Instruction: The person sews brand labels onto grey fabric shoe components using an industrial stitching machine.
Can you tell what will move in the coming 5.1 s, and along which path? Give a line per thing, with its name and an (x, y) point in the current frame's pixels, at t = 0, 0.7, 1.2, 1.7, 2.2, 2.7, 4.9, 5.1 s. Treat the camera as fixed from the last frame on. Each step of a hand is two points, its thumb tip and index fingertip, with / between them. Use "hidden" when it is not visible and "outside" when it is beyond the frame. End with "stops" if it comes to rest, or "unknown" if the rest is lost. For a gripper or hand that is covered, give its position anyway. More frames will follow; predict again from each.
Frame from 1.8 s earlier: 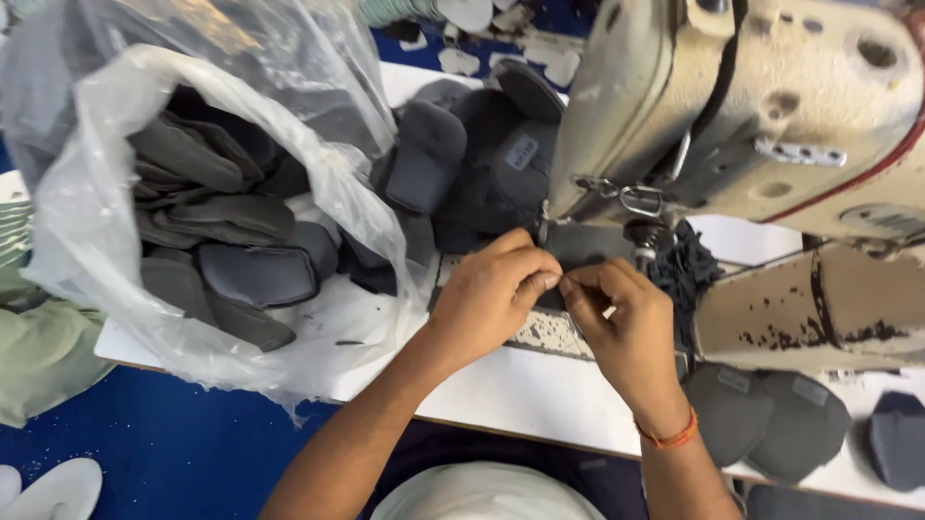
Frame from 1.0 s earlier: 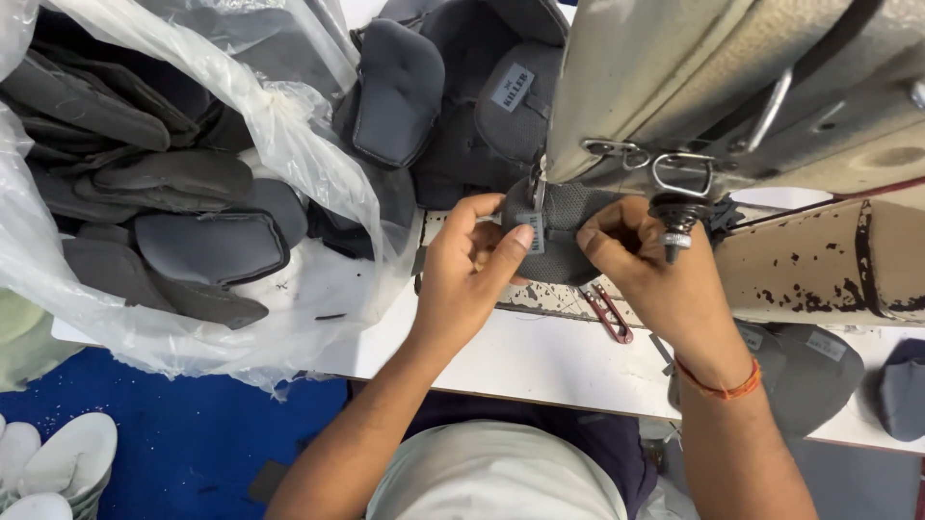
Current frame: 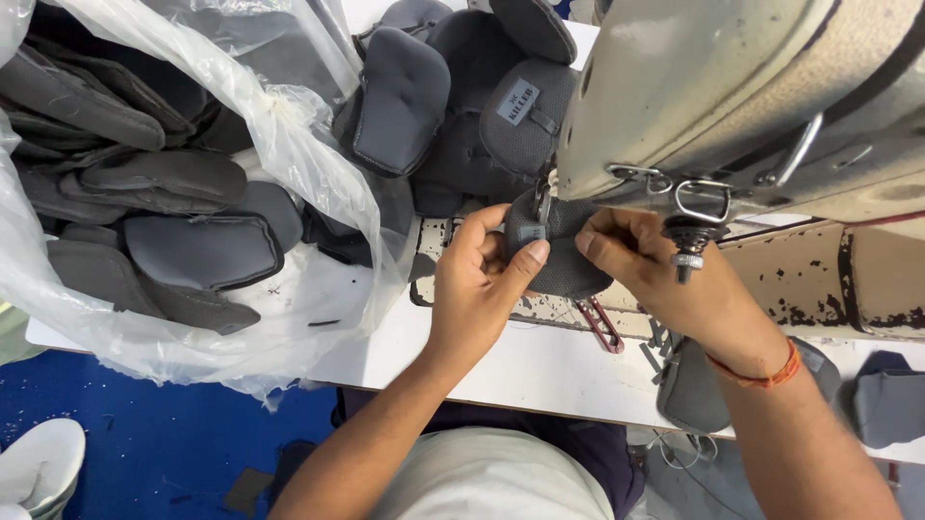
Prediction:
grey labelled shoe tongue with loop: (564, 246) (560, 243) (535, 240) (531, 226) (531, 227) (531, 222) (494, 161) (501, 152)
grey labelled shoe tongue with loop: (525, 116) (525, 116) (525, 116) (525, 116) (525, 116) (525, 116) outside (468, 54)
blue-grey lined shoe tongue: (399, 101) (399, 101) (399, 101) (399, 101) (399, 101) (399, 101) (377, 67) (395, 103)
dark grey padded shoe tongue: (533, 27) (533, 27) (533, 27) (533, 27) (533, 27) (533, 27) outside outside
left hand: (541, 247)/(530, 217) (537, 241)/(527, 211) (510, 224)/(502, 198) (529, 220)/(510, 185) (530, 219)/(514, 181) (529, 214)/(509, 176) (487, 60)/(455, 29) (455, 177)/(429, 141)
right hand: (583, 245)/(589, 249) (582, 242)/(589, 245) (560, 235)/(563, 224) (573, 234)/(598, 222) (540, 285)/(554, 225) (535, 280)/(554, 221) unknown

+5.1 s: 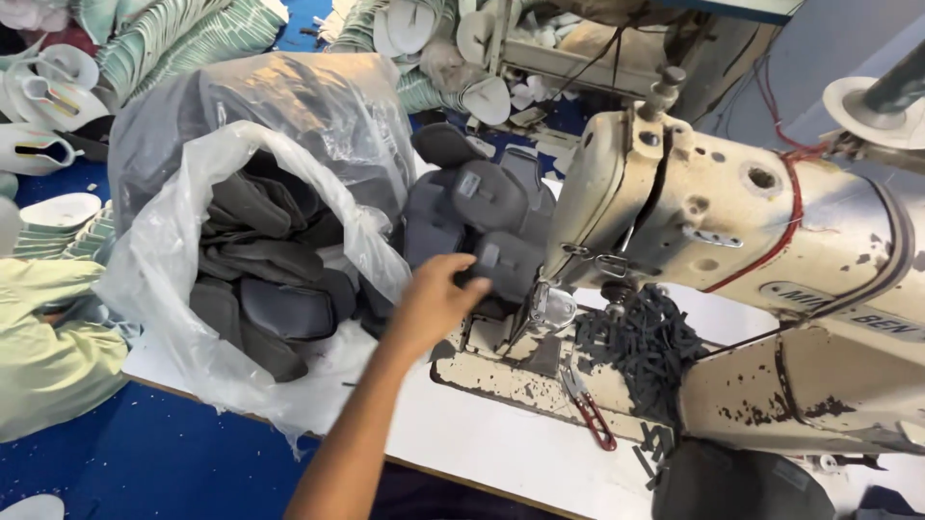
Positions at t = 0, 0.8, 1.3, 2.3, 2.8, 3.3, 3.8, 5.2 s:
narrow grey labelled shoe tongue: hidden hidden hidden (538, 417) (538, 426) (589, 427) (582, 422) (538, 405)
wide grey labelled shoe tongue: hidden hidden hidden (490, 363) (490, 363) (488, 406) (496, 399) (476, 413)
dark grey labelled shoe tongue: (286, 309) (264, 321) (268, 330) (437, 385) (467, 419) (496, 454) (467, 452) (425, 430)
left hand: (473, 276)/(457, 251) (335, 341)/(319, 308) (310, 353)/(297, 321) (513, 459)/(511, 438) (496, 431)/(497, 417) (501, 420)/(509, 394) (490, 383)/(482, 359) (426, 481)/(460, 411)

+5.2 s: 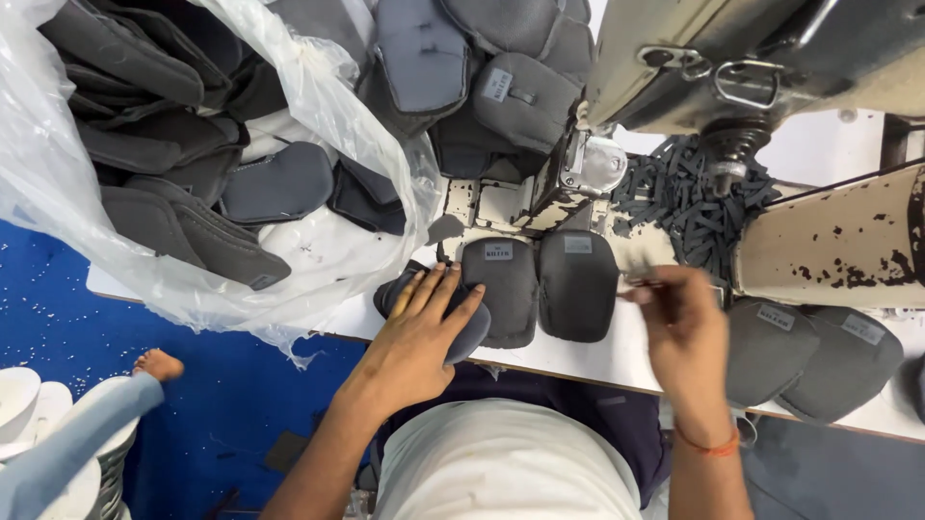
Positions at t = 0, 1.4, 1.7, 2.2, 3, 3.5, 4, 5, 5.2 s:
red thread snips: (643, 286) (477, 285) (505, 276) (553, 261) (560, 276) (587, 285) (618, 295) (703, 297) (680, 305)
wide grey labelled shoe tongue: (500, 292) (500, 292) (500, 292) (500, 292) (500, 292) (494, 301) (527, 301) (612, 321) (601, 332)
dark grey labelled shoe tongue: (441, 311) (454, 271) (473, 276) (450, 289) (472, 269) (481, 266) (475, 270) (318, 198) (323, 204)
left hand: (448, 363)/(480, 288) (457, 285)/(451, 256) (479, 292)/(474, 260) (444, 269)/(417, 224) (477, 285)/(441, 217) (482, 285)/(449, 215) (478, 298)/(458, 248) (362, 239)/(322, 212) (582, 351)/(572, 280)
right hand: (644, 291)/(656, 275) (475, 294)/(502, 289) (484, 291)/(499, 279) (546, 273)/(544, 279) (549, 285)/(572, 275) (544, 299)/(566, 289) (600, 305)/(591, 287) (670, 301)/(663, 320) (651, 303)/(637, 310)

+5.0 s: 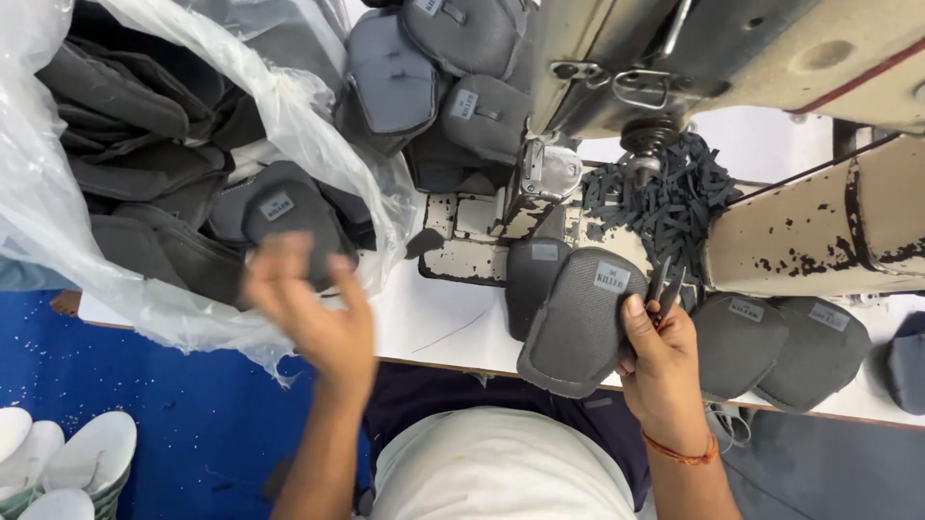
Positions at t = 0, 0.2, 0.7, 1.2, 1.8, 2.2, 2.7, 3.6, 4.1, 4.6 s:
red thread snips: (665, 293) (642, 301) (634, 292) stops
wide grey labelled shoe tongue: (581, 322) (567, 332) (535, 302) (543, 315) (541, 316) (547, 373) (543, 379) (540, 387) (535, 386) (377, 250)
left hand: (335, 259)/(294, 235) (550, 351)/(538, 285) (520, 317)/(518, 295) (527, 336)/(525, 309) (524, 335)/(525, 310) (525, 373)/(521, 374) (531, 397)/(521, 397) (490, 360)/(499, 358) (470, 355)/(475, 339) (409, 299)/(400, 284)
right hand: (635, 299)/(630, 318) (615, 302)/(604, 310) (620, 303)/(654, 284) (596, 339)/(586, 324) (603, 350)/(593, 328) (605, 342)/(591, 321) (602, 356)/(598, 329) (596, 356)/(600, 334) (591, 357)/(598, 336) (541, 325)/(569, 287)

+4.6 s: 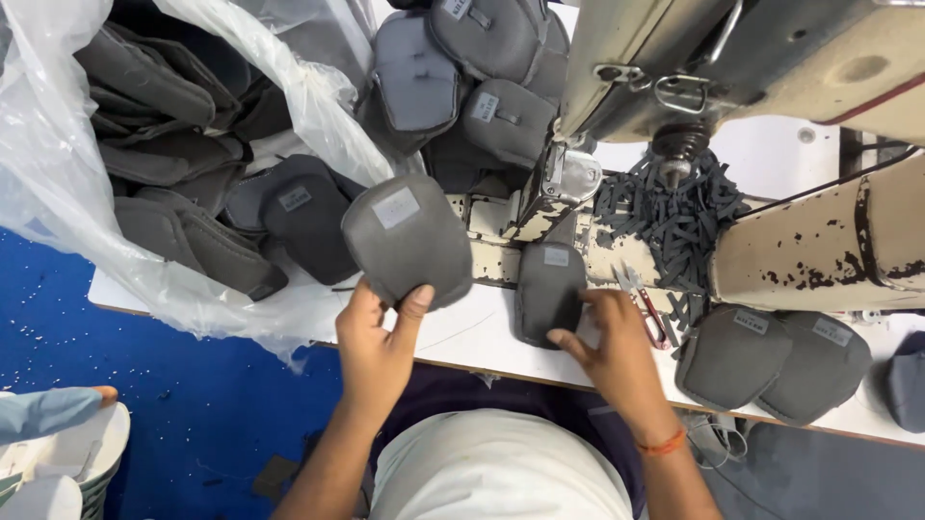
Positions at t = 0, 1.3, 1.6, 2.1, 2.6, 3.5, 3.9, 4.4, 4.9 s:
narrow grey labelled shoe tongue: (549, 293) (507, 279) stops
wide grey labelled shoe tongue: (408, 243) (577, 303) (573, 291) (591, 286) (591, 294) (621, 339) (626, 339) (584, 229) (592, 186)
short grey webbing strip: hidden hidden (716, 249) (619, 301) (581, 318) (605, 333) (603, 334) (559, 228) hidden
left hand: (433, 293)/(424, 278) (541, 284)/(537, 270) (543, 287)/(541, 257) (561, 301)/(560, 295) (573, 328)/(583, 310) (588, 322)/(600, 304) (589, 325)/(602, 306) (543, 224)/(548, 229) (558, 162)/(552, 177)
right hand: (556, 327)/(586, 291) (664, 249)/(684, 245) (718, 241)/(726, 238) (644, 298)/(639, 286) (579, 331)/(589, 323) (613, 344)/(630, 299) (618, 341)/(635, 294) (571, 229)/(610, 180) (597, 161)/(593, 154)

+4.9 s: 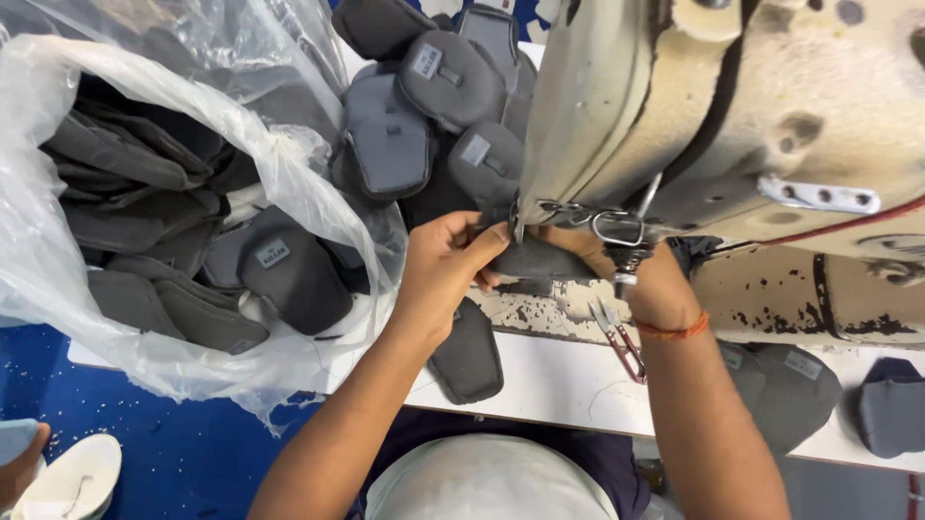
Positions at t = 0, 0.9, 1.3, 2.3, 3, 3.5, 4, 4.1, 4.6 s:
wide grey labelled shoe tongue: (542, 250) (533, 257) (531, 256) (544, 257) (554, 249) (563, 255) (528, 279) (531, 283) (526, 273)
short grey webbing strip: hidden hidden hidden hidden hidden hidden (469, 285) (467, 290) (493, 300)
left hand: (506, 229)/(503, 240) (503, 244)/(504, 245) (500, 241)/(502, 248) (499, 239)/(503, 244) (507, 235)/(511, 239) (509, 239)/(512, 231) (485, 298)/(475, 274) (482, 297)/(456, 271) (491, 311)/(483, 298)
right hand: (545, 227)/(542, 216) (527, 303)/(525, 247) (530, 303)/(524, 248) (741, 320)/(800, 294) unknown

